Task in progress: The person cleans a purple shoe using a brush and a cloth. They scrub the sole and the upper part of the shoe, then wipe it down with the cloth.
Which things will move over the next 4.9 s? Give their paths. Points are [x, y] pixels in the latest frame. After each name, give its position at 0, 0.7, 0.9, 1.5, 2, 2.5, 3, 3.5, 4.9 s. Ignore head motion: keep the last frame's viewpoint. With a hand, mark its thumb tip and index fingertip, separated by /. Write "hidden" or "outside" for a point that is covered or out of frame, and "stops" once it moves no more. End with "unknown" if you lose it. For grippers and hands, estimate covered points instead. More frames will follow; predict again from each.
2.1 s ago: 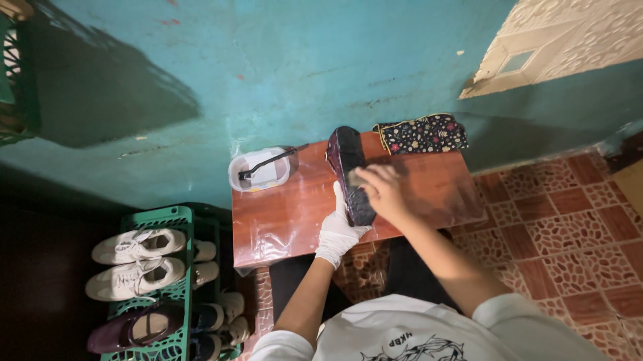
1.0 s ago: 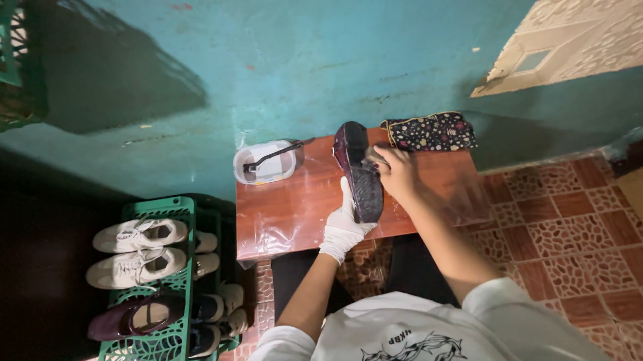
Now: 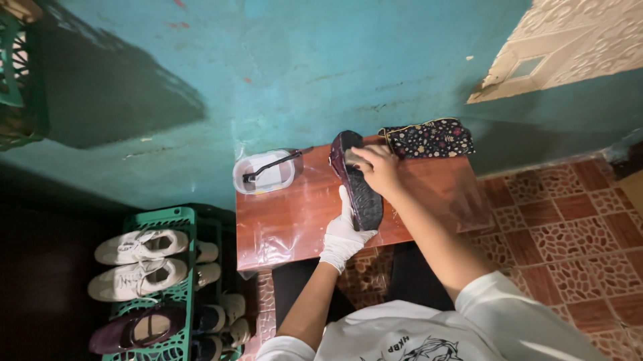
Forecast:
small block scrub brush: [358, 157] [365, 159] [359, 171] [354, 161] [352, 165] [357, 159] [358, 183] [345, 156] [378, 220]
left hand: [378, 236]/[341, 187] [377, 234]/[339, 187] [377, 235]/[340, 187] [376, 234]/[340, 188] [379, 236]/[344, 192] [377, 237]/[339, 187] [373, 234]/[337, 188] [374, 236]/[339, 187] [357, 220]/[341, 190]
right hand: [359, 162]/[352, 149] [364, 160]/[360, 148] [360, 177]/[353, 166] [355, 167]/[346, 155] [353, 172]/[345, 160] [358, 167]/[348, 154] [362, 189]/[353, 182] [347, 163]/[338, 151] [386, 228]/[375, 216]

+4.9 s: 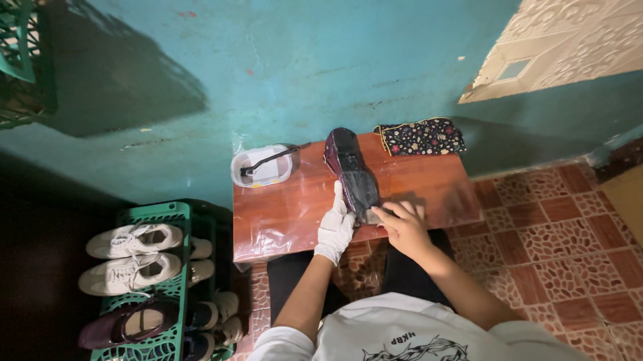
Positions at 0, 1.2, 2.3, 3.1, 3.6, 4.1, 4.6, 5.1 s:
small block scrub brush: [376, 215] [375, 174] [362, 190] [368, 172] [371, 198] [375, 181] [374, 191] [369, 206]
left hand: [355, 214]/[340, 185] [357, 212]/[339, 183] [355, 214]/[336, 184] [376, 230]/[336, 184] [374, 228]/[335, 183] [374, 230]/[336, 182] [374, 231]/[337, 182] [371, 226]/[336, 181]
right hand: [383, 222]/[373, 211] [383, 179]/[375, 165] [365, 198]/[357, 186] [375, 179]/[366, 163] [378, 207]/[366, 192] [379, 190]/[373, 173] [379, 199]/[371, 184] [375, 215]/[366, 200]

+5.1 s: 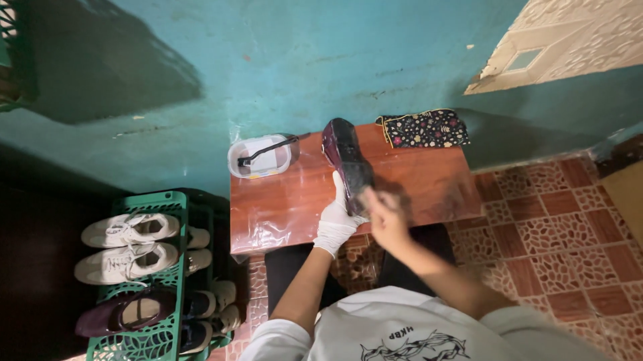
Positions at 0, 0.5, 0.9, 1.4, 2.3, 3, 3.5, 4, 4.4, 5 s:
small block scrub brush: [369, 199] [377, 183] [372, 182] [366, 177] [368, 169] [363, 160] [356, 168] [356, 161] [346, 162] [336, 155]
right hand: [374, 208]/[366, 192] [384, 191]/[377, 176] [372, 191]/[370, 172] [359, 182]/[364, 168] [362, 175]/[371, 161] [356, 163]/[365, 154] [352, 170]/[357, 162] [349, 162]/[360, 153] [341, 167]/[348, 157] [325, 162]/[335, 147]

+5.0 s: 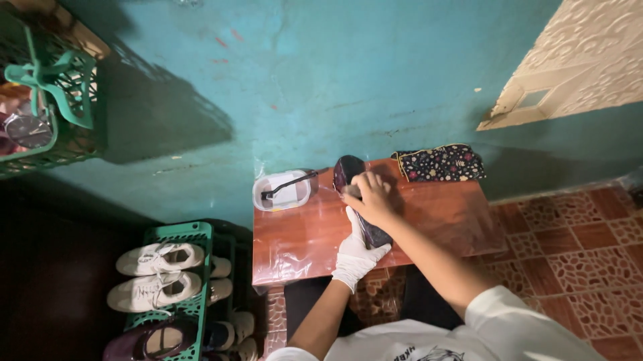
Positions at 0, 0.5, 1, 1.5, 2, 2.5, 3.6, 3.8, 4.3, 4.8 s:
small block scrub brush: [354, 190] [360, 185] [360, 185] [359, 183] [358, 182] [368, 178] [365, 177] [362, 178] [371, 173] [416, 173]
left hand: [391, 251]/[348, 209] [390, 251]/[349, 207] [390, 251]/[349, 207] [392, 252]/[351, 208] [393, 251]/[353, 209] [392, 250]/[350, 207] [388, 249]/[347, 206] [389, 247]/[348, 206] [388, 247]/[346, 206] [381, 237]/[344, 206]
right hand: [344, 196]/[353, 182] [362, 188]/[358, 179] [367, 184]/[362, 177] [346, 186]/[361, 171] [343, 186]/[370, 165] [353, 183]/[381, 166] [354, 184]/[378, 164] [347, 186]/[371, 163] [356, 182]/[382, 160] [402, 183]/[428, 159]

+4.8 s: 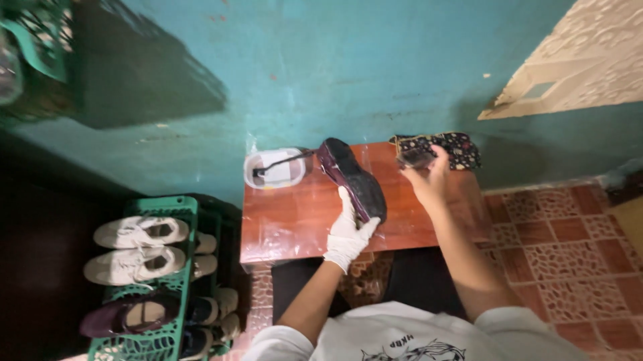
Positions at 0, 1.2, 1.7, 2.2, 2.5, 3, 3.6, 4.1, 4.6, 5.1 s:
purple shoe with black sole: [353, 180] [355, 207] [354, 209] [350, 220] [352, 219] [353, 218] [356, 218] [358, 215] [356, 216] [353, 217]
small block scrub brush: [416, 158] [382, 202] [373, 177] [370, 203] [373, 196] [359, 183] [358, 188] [379, 171] [379, 174] [382, 195]
left hand: [376, 222]/[339, 188] [338, 206]/[341, 194] [341, 208]/[344, 198] [346, 220]/[345, 207] [348, 220]/[347, 206] stops
right hand: [401, 168]/[430, 145] [371, 222]/[400, 184] [366, 193]/[381, 158] [365, 226]/[371, 181] [365, 214]/[374, 176] [346, 197]/[358, 160] [346, 203]/[359, 167] [363, 184]/[384, 154] [366, 191]/[380, 154] [372, 215]/[381, 176]

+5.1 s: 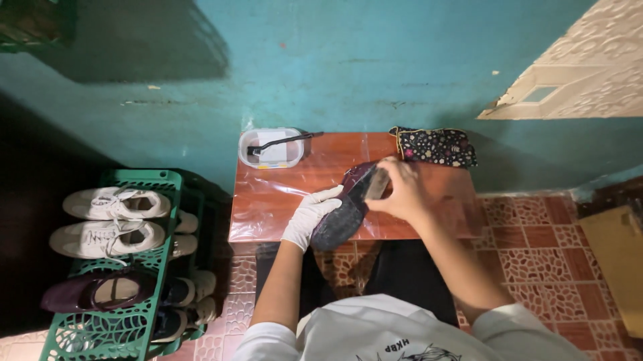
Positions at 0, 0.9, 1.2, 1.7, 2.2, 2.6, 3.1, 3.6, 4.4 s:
small block scrub brush: [378, 185] [378, 201] [382, 199] [376, 194] [372, 189] [381, 182] [388, 181] [389, 171] [395, 158]
right hand: [366, 204]/[379, 165] [368, 219]/[383, 184] [370, 212]/[392, 181] [361, 209]/[385, 180] [361, 208]/[383, 172] [364, 198]/[392, 167] [370, 198]/[399, 162] [371, 187]/[399, 152] [379, 162]/[406, 142]

